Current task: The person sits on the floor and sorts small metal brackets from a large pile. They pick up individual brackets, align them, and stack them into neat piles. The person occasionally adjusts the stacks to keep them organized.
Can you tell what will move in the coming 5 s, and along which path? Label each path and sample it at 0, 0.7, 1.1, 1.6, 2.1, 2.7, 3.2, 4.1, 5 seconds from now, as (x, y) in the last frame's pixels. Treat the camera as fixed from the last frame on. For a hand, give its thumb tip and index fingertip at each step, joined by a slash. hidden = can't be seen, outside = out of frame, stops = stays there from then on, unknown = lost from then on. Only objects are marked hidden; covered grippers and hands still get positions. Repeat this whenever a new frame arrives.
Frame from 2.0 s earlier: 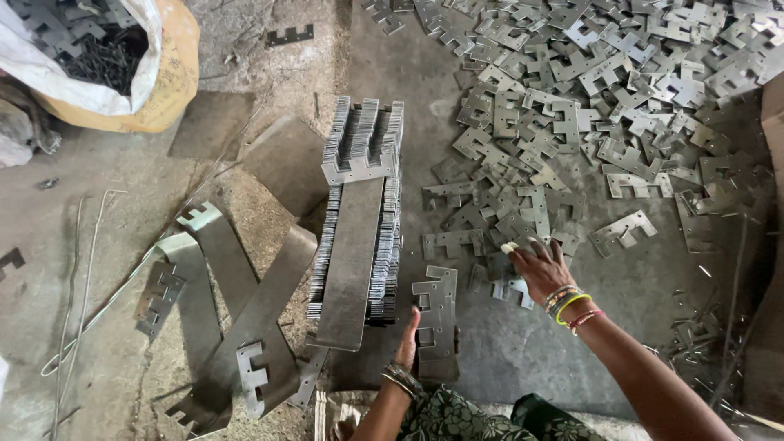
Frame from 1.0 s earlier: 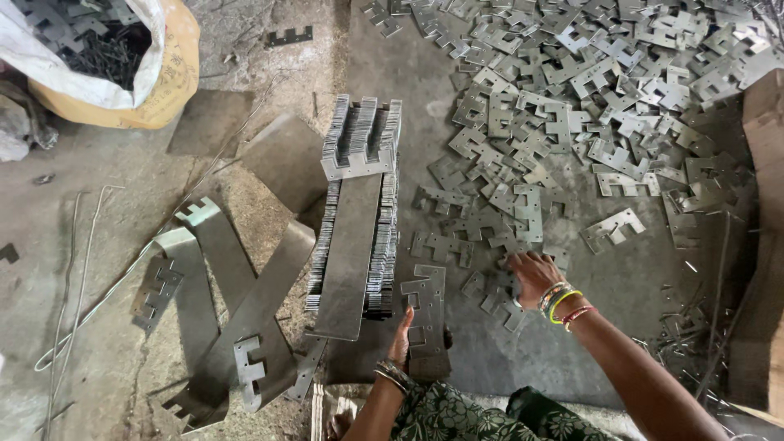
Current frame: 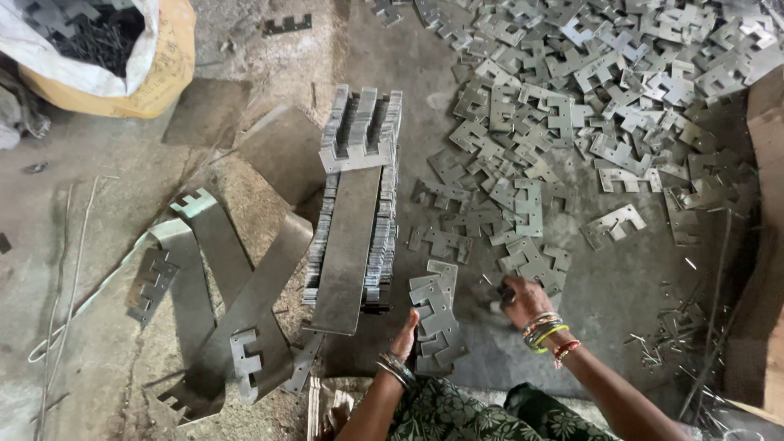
first bunch of notched metal brackets: (436, 316) (445, 314) (442, 317) (442, 319) (441, 325) (461, 312) (405, 206) (352, 224) (366, 182)
left hand: (416, 300)/(428, 292) (419, 301)/(445, 298) (423, 302)/(446, 307) (419, 306)/(442, 309) (418, 297)/(431, 304) (455, 288)/(469, 285) (388, 232)/(394, 195) (318, 197)/(312, 185) (350, 187)/(310, 168)
right hand: (502, 301)/(502, 283) (538, 271)/(545, 246) (511, 270)/(538, 251) (511, 285)/(519, 247) (544, 278)/(565, 263) (490, 299)/(481, 261) (405, 227)/(425, 153) (380, 235)/(380, 176) (381, 209)/(412, 175)

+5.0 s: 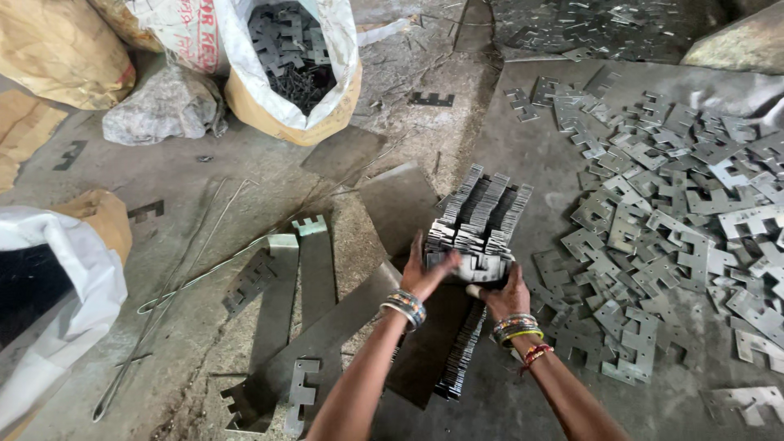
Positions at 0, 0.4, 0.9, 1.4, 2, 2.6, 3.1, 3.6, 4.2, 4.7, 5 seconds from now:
first bunch of notched metal brackets: (469, 260) (466, 243) (471, 248) (475, 243) (475, 241) (473, 247) (465, 253) (465, 253) (465, 253) hidden hidden
E-shaped metal bracket: hidden hidden hidden hidden hidden hidden hidden hidden (562, 388) outside outside
left hand: (450, 259)/(416, 228) (453, 258)/(422, 206) (466, 257)/(441, 207) (409, 402)/(423, 369) (432, 417)/(426, 401) (467, 259)/(433, 210) (526, 354)/(518, 340) (525, 436)/(518, 412) (507, 404)/(505, 394) outside outside
right hand: (469, 287)/(508, 264) (484, 267)/(523, 237) (467, 271)/(514, 240) (446, 264)/(440, 228) (457, 261)/(451, 223) (478, 272)/(516, 240) (523, 323)/(535, 287) (620, 409)/(625, 369) outside/(577, 416) outside/(598, 440) outside

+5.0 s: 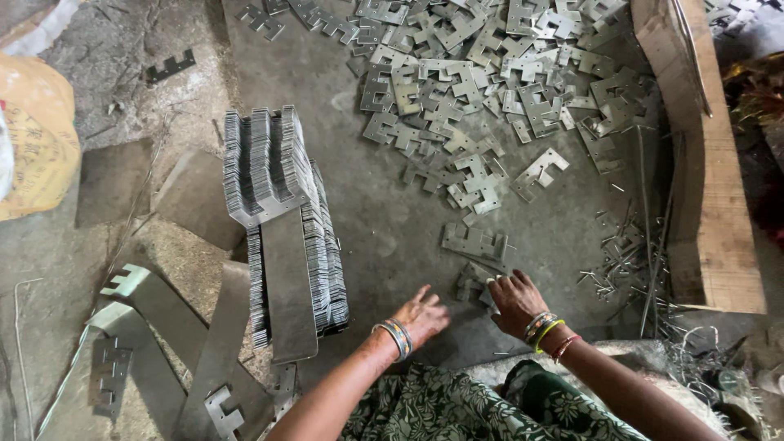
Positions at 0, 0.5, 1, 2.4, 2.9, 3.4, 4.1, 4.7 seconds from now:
second bunch of notched metal brackets: hidden (413, 284) (424, 288) (416, 295) (417, 299) (417, 331) (410, 326) (421, 308)
left hand: (433, 329)/(442, 324) (418, 285)/(410, 264) (428, 289)/(414, 275) (413, 289)/(415, 282) (399, 286)/(420, 282) (389, 304)/(411, 292) (409, 316)/(414, 310) (412, 294)/(432, 298)
right hand: (495, 315)/(488, 281) (508, 281)/(488, 272) (491, 310)/(485, 283) (480, 261)/(482, 242) (489, 253)/(479, 238) (431, 203)/(429, 171) (425, 185)/(446, 149) (470, 269)/(473, 232)

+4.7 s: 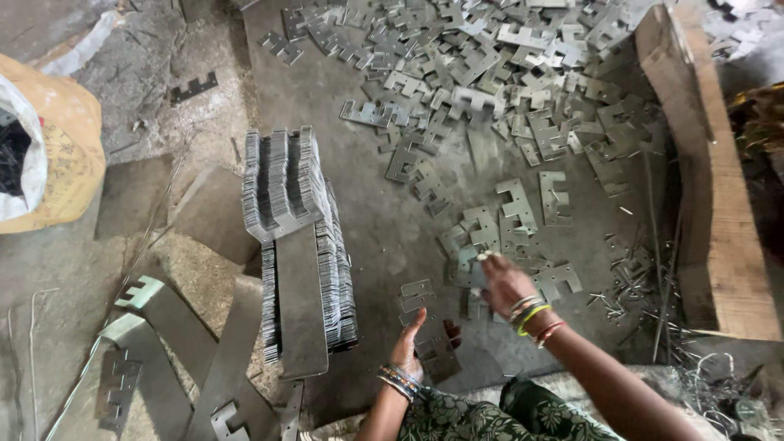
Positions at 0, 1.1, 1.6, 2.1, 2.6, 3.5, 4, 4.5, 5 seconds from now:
second bunch of notched metal brackets: (429, 328) (435, 326) (442, 328) (448, 320) (455, 327) (447, 322) (451, 327) (432, 325) (442, 328)
E-shaped metal bracket: (555, 281) (555, 281) (555, 281) (536, 288) hidden hidden hidden hidden hidden
left hand: (420, 313)/(440, 318) (430, 307)/(446, 314) (422, 304)/(451, 310) (413, 300)/(446, 301) (425, 295)/(470, 314) (422, 294)/(460, 309) (436, 309)/(462, 317) (420, 307)/(444, 311) (418, 301)/(423, 298)
right hand: (478, 289)/(482, 252) (510, 311)/(497, 291) (501, 334)/(490, 327) (546, 305)/(546, 270) (532, 306)/(561, 276) (522, 330)/(537, 301) (514, 277)/(525, 263) (531, 280)/(532, 265) (509, 277)/(484, 262)

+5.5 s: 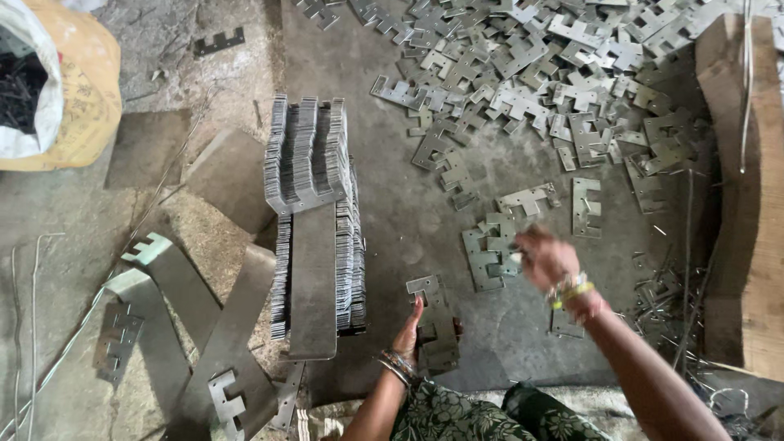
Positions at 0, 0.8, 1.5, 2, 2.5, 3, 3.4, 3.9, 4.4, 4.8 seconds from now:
second bunch of notched metal brackets: (434, 322) (425, 325) (423, 321) (427, 321) (422, 316) (427, 316) (440, 316) (449, 316) (451, 307) (488, 306)
E-shaped metal bracket: (480, 258) (480, 258) (480, 258) (480, 258) (472, 272) hidden hidden hidden hidden hidden
E-shaped metal bracket: (566, 316) (566, 316) (566, 316) (566, 316) (566, 316) (555, 298) (561, 302) (467, 310) hidden hidden
left hand: (414, 298)/(448, 310) (401, 302)/(439, 312) (402, 299)/(437, 312) (397, 291)/(401, 282) (404, 299)/(432, 305) (416, 304)/(438, 303) (435, 300)/(450, 301) (443, 299)/(453, 289) (452, 301)/(455, 301) (463, 319)/(466, 305)
right hand: (526, 254)/(514, 244) (490, 252)/(484, 234) (496, 253)/(519, 218) (470, 291)/(473, 263) (481, 278)/(484, 264) (542, 278)/(562, 273) (553, 285)/(566, 274) (541, 313)/(545, 290) (490, 347)/(483, 342) (513, 347)/(527, 292)

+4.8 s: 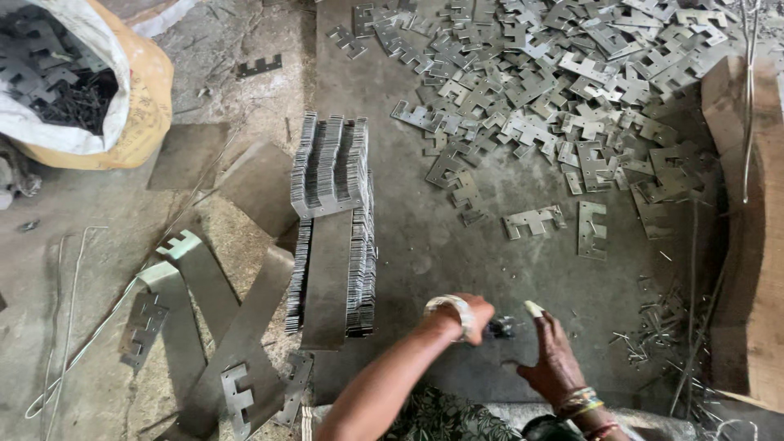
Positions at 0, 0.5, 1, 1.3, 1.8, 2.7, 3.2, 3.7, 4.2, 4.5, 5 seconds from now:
second bunch of notched metal brackets: (496, 326) (471, 326) (476, 322) (478, 324) (468, 321) (334, 229) (327, 211) (331, 215) (344, 223) (330, 220) (330, 220)
left hand: (471, 338)/(475, 324) (452, 292)/(453, 307) (445, 290)/(462, 285) (473, 319)/(461, 295) (361, 367)/(346, 331) (389, 349)/(373, 335) (390, 350)/(374, 340) (351, 259)/(301, 219) (360, 247)/(319, 201) (337, 262)/(321, 229) (369, 320)/(390, 300)
right hand: (519, 368)/(535, 313) (493, 343)/(502, 308) (487, 343)/(493, 305) (494, 347)/(494, 313) (498, 332)/(486, 302) (373, 251)/(355, 211) (358, 235)/(336, 187) (358, 226)/(391, 157) (381, 240)/(409, 188) (479, 260)/(485, 220) (664, 346)/(679, 347)

